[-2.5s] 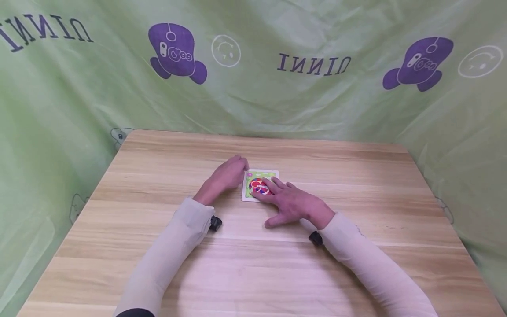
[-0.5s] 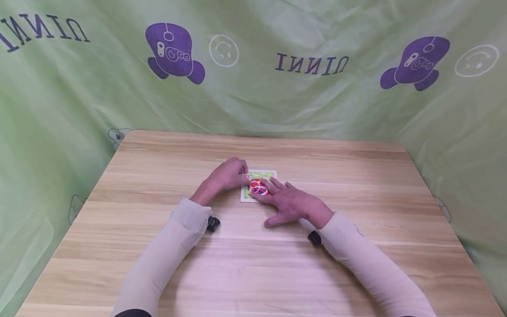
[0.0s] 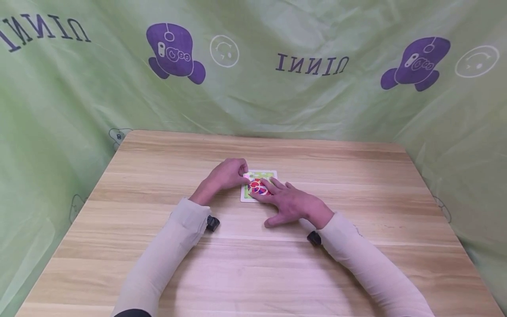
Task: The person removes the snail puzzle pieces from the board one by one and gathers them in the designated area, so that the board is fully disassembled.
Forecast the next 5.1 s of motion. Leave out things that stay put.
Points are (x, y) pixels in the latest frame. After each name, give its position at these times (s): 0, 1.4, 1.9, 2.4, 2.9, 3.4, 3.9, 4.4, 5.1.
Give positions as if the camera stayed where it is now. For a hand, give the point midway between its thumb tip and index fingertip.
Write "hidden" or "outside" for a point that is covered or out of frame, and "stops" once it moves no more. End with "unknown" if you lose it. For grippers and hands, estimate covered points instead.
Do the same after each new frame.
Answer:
green puzzle piece with pink flower: (246, 176) (226, 177) (214, 177) (203, 172) (199, 169) stops
left hand: (248, 179) (224, 173) (211, 172) (200, 167) (196, 164) (196, 165) (196, 165) (197, 165) (229, 168)

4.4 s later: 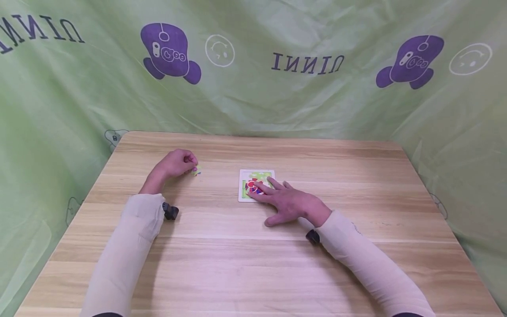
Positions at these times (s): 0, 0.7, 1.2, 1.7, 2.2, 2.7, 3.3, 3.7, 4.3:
left hand: (194, 165) (226, 168) (242, 173) (247, 175) (249, 174) (248, 175) (251, 175) (255, 172) (255, 171)

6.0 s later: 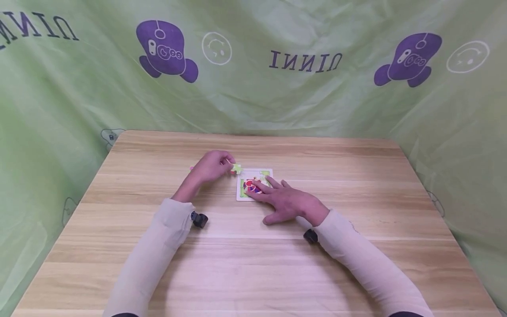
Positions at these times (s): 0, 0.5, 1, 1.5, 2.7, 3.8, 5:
green puzzle edge piece with red mark: (236, 169) (226, 168) (218, 165) (213, 167) (207, 168) (204, 169) hidden
left hand: (232, 165) (221, 163) (212, 161) (208, 162) (202, 165) (199, 166) (223, 166)

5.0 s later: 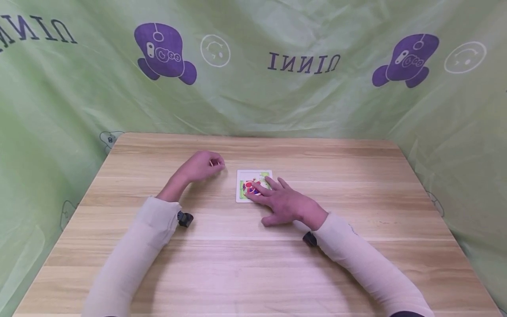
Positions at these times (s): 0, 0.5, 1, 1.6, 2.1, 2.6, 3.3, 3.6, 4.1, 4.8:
green and white puzzle corner piece: (265, 176) (265, 176) (265, 176) (265, 176) (265, 176) (265, 176) (266, 177) (267, 177) (264, 176) (254, 174)
left hand: (222, 168) (231, 170) (241, 171) (254, 174) (257, 176) (257, 179) (261, 178) (263, 179) (262, 174) (255, 170)

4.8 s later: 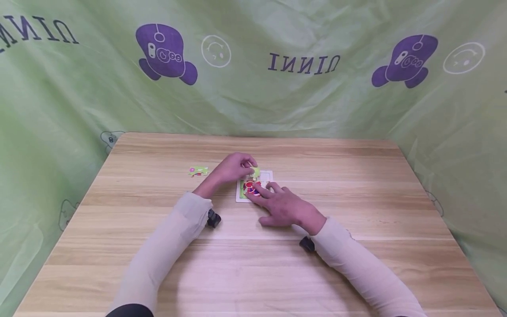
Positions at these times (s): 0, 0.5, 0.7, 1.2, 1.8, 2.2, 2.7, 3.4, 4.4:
green and white puzzle corner piece: (254, 173) (249, 174) (246, 174) (236, 173) (223, 171) (218, 172) stops
left hand: (255, 170) (249, 170) (245, 170) (235, 170) (221, 165) (215, 166) stops

